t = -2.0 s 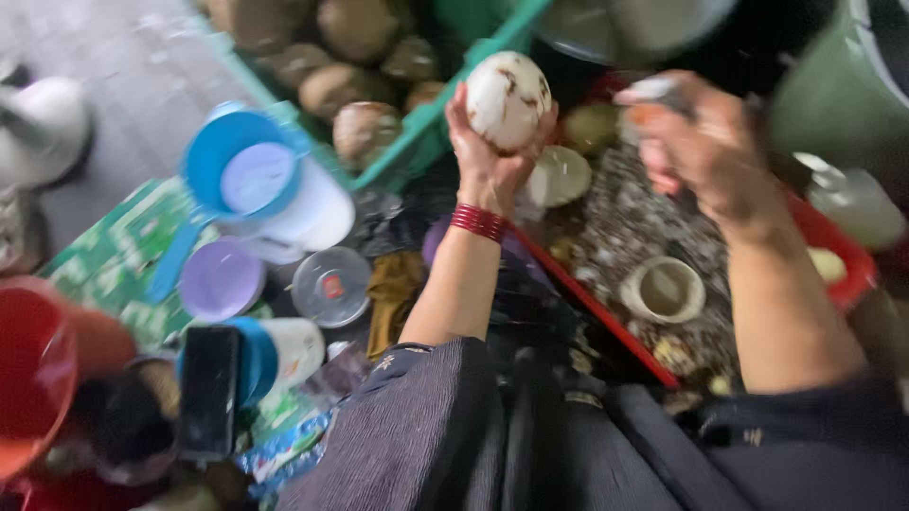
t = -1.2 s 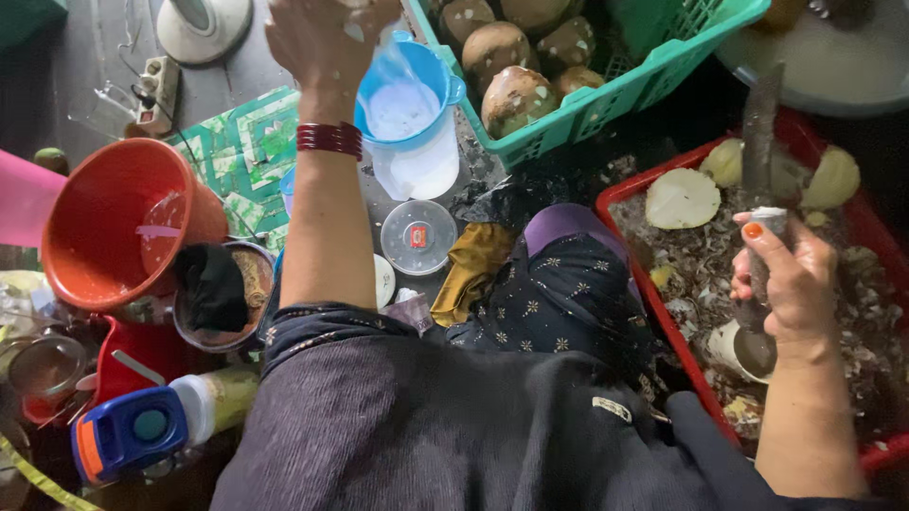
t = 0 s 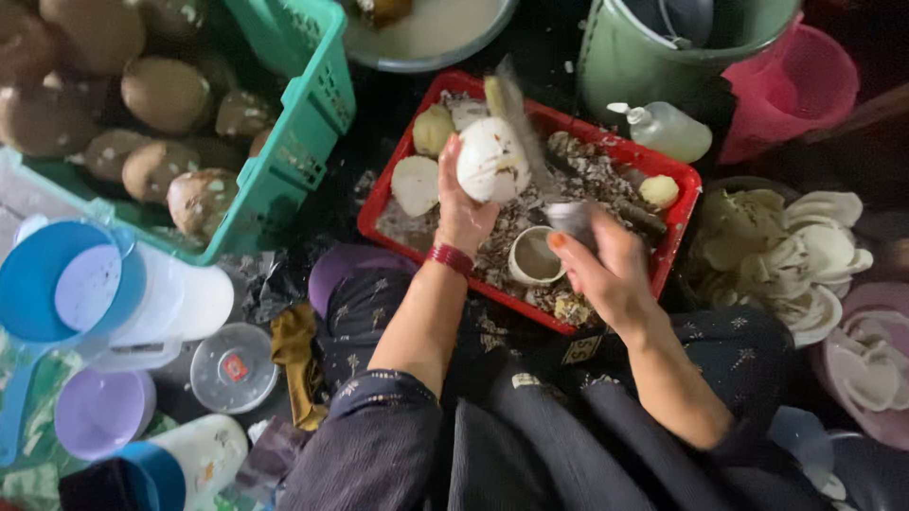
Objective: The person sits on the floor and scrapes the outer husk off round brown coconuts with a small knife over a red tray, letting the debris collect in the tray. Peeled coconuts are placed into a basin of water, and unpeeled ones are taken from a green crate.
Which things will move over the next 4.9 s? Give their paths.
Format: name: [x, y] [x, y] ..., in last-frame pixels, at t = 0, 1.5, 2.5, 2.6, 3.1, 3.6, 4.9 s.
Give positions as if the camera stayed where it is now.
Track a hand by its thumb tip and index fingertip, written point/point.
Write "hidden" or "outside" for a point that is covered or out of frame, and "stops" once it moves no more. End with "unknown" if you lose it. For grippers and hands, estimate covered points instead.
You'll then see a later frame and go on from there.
peeled white coconut: [491, 160] [414, 24] [422, 26] [424, 26] [433, 30] [418, 35] [568, 256]
white coconut half: hidden hidden hidden hidden [453, 30] [519, 26] [623, 277]
large knife: [540, 170] [549, 196] stops
left hand: [447, 141]/[482, 126] [439, 34]/outside [435, 37]/outside [435, 39]/outside [427, 63]/outside [430, 54]/[413, 4] [559, 260]/[592, 235]
right hand: [554, 234]/[552, 224] [454, 26]/[441, 20] [438, 60]/[423, 3] [442, 62]/[424, 6] [462, 41]/outside [528, 36]/outside [625, 294]/[625, 248]

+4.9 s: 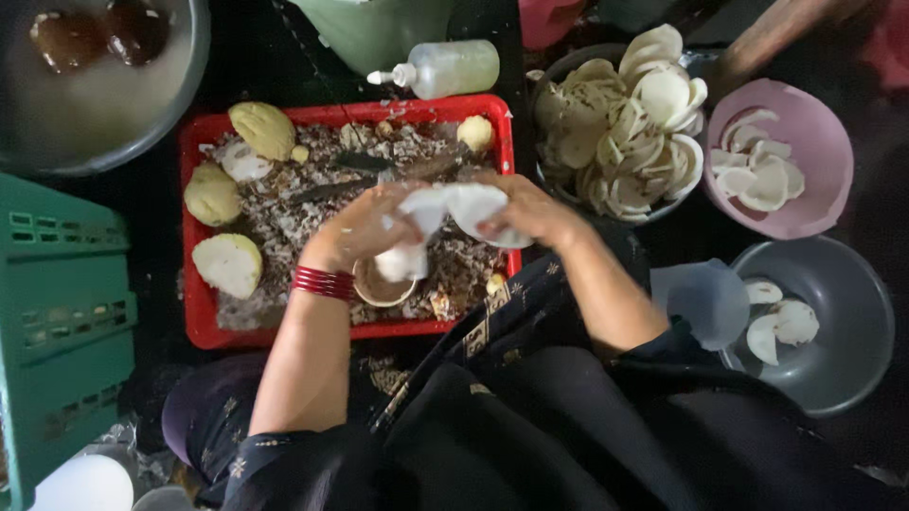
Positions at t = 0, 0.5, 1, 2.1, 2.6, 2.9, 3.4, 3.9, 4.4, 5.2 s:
peeled white coconut: [415, 227] [422, 184] [558, 158] hidden hidden hidden hidden hidden hidden hidden
white coconut half: [483, 213] [659, 91] hidden hidden hidden hidden hidden hidden hidden hidden
left hand: [408, 236]/[427, 194] [425, 184]/[411, 147] [483, 176]/[447, 122] [268, 202]/[237, 179] [259, 210]/[230, 196] [280, 212]/[255, 192] [265, 221]/[237, 202] [256, 220]/[230, 200] [258, 223]/[233, 202] [265, 222]/[240, 204]
right hand: [492, 229]/[472, 183] [615, 119]/[637, 81] [565, 169]/[568, 134] [565, 126]/[563, 117] [433, 231]/[420, 219] [459, 222]/[445, 215] [446, 246]/[439, 239] [428, 242]/[423, 235] stops

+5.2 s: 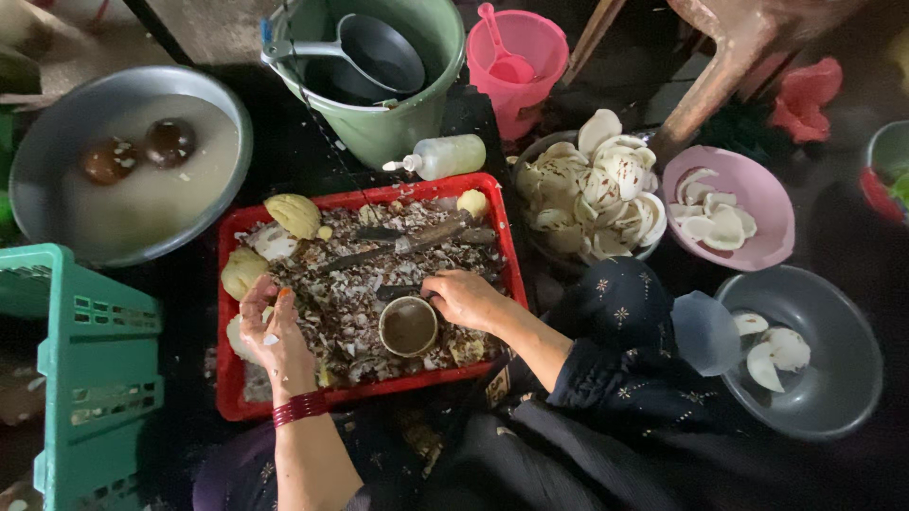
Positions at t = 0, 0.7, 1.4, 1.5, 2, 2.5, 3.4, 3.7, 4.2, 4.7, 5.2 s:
large knife: [398, 247] [398, 247] [398, 247] [398, 247] [398, 247] [398, 247] [416, 207] stops
dark brown wet coconut: [169, 142] [169, 142] [169, 142] [169, 142] [169, 142] [169, 142] [169, 142] [169, 142] [169, 142] [165, 135] [147, 132]
left hand: [289, 296]/[268, 282] [290, 294]/[267, 278] [297, 293]/[276, 276] [299, 293]/[278, 278] [296, 291]/[275, 276] [288, 285]/[264, 273] [280, 284]/[256, 272] [276, 278]/[262, 271] [198, 192]/[164, 170] [183, 153]/[142, 112] [99, 154]/[134, 132]
right hand: [434, 301]/[427, 295] [430, 293]/[424, 286] [437, 271]/[430, 240] [438, 272]/[430, 240] [439, 271]/[429, 235] [470, 205]/[466, 194] [467, 214]/[453, 192] [461, 282]/[438, 266] [440, 283]/[427, 253] [442, 277]/[427, 246] [430, 269]/[423, 245]

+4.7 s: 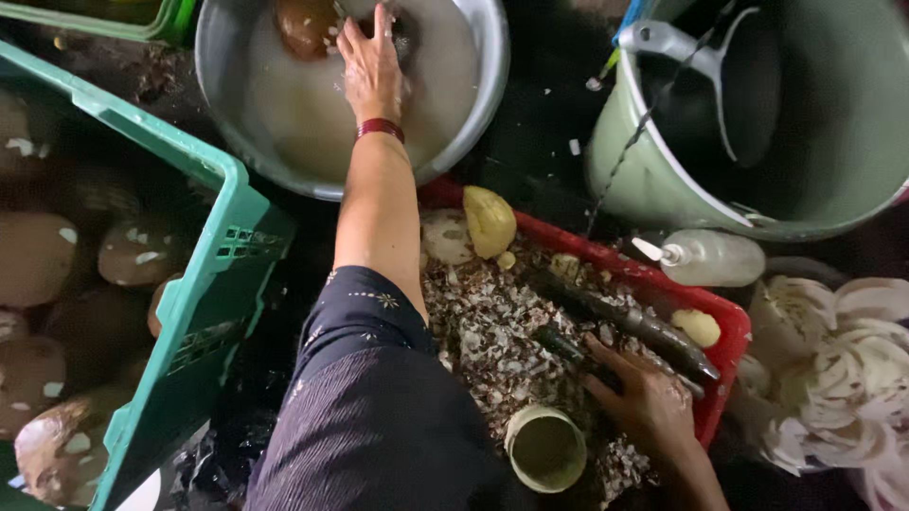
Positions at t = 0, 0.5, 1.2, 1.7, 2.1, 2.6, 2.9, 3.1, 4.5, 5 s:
dark brown wet coconut: [386, 28] [381, 38] [515, 399] [544, 448] [540, 440] [538, 437] [544, 434] [544, 433] [540, 425] [542, 420]
small dark peeler knife: [575, 355] [575, 355] [597, 378] [583, 414] [565, 392] [481, 444] [546, 416] [576, 393] [534, 433] [561, 392]
left hand: [391, 56]/outside [321, 44]/[365, 24] [515, 432]/[496, 349] [570, 488]/[533, 398] [557, 474]/[536, 402] [558, 453]/[545, 402] [554, 464]/[544, 407] [551, 466]/[538, 401] [544, 456]/[542, 385] [555, 459]/[538, 380]
right hand: [588, 383]/[589, 333] [578, 364]/[584, 324] [590, 380]/[585, 370] [577, 439]/[566, 424] [559, 418]/[557, 389] [555, 439]/[562, 408] [563, 434]/[566, 409] [565, 420]/[557, 403] [559, 435]/[561, 414] [564, 425]/[551, 411]

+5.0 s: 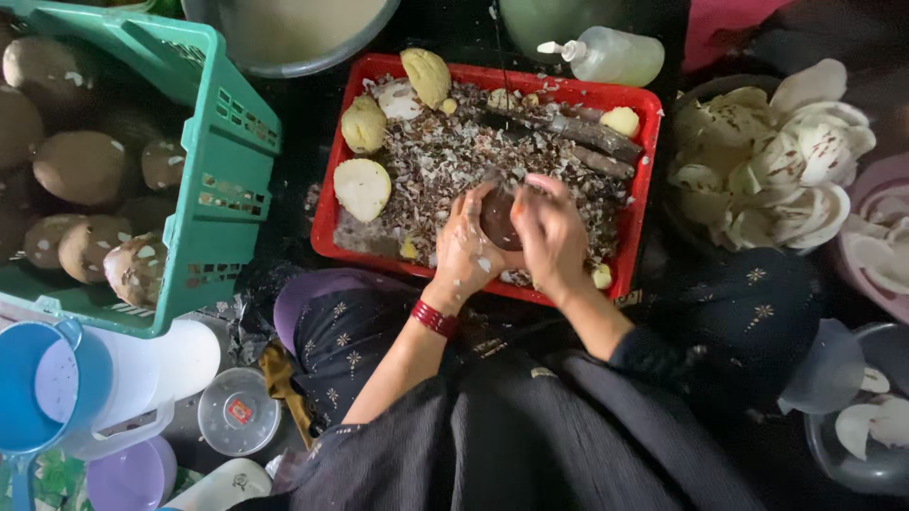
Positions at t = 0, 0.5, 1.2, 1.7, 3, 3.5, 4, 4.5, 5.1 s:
small dark peeler knife: [511, 185] [529, 187] [503, 205] [521, 182] [526, 184] [468, 222] [461, 228] [515, 180] [532, 174]
left hand: [525, 254]/[492, 184] [519, 262]/[494, 188] [524, 245]/[487, 176] [518, 265]/[491, 184] [518, 266]/[493, 189] [512, 241]/[500, 180] [519, 247]/[498, 174] [518, 258]/[500, 182] [522, 258]/[497, 176]
right hand: [514, 202]/[509, 207] [510, 192]/[505, 187] [516, 215]/[515, 198] [521, 190]/[509, 186] [519, 192]/[511, 185] [509, 206]/[509, 187] [510, 208]/[509, 198] [511, 194]/[507, 191] [527, 186]/[516, 181]

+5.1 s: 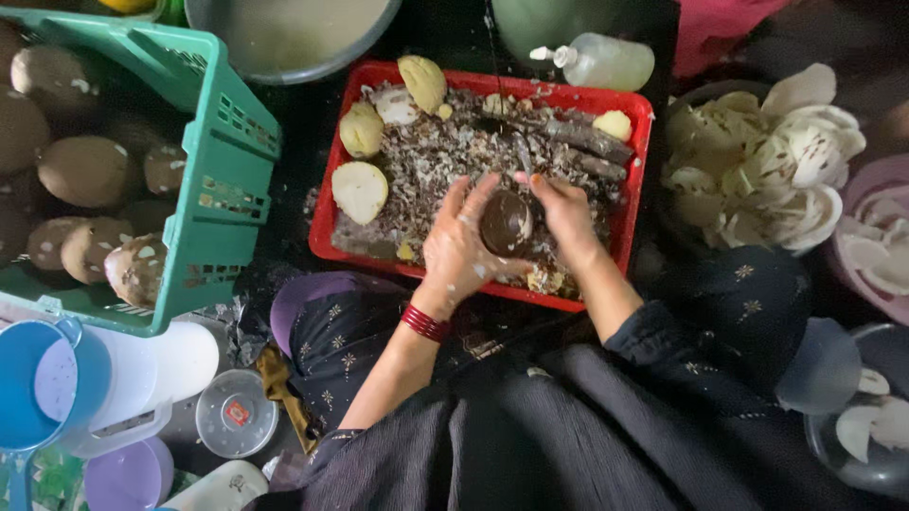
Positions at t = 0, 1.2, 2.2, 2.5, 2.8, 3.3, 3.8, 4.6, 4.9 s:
small dark peeler knife: [528, 179] [526, 188] [522, 184] [462, 233] [496, 205] [497, 210] [490, 215] [506, 195] [518, 194]
right hand: [523, 190]/[513, 186] [517, 188]/[511, 189] [524, 182]/[513, 185] [501, 218]/[501, 202] [508, 205]/[506, 197] [506, 222]/[502, 210] [498, 219]/[493, 208] [507, 205]/[502, 197] [511, 205]/[505, 199]

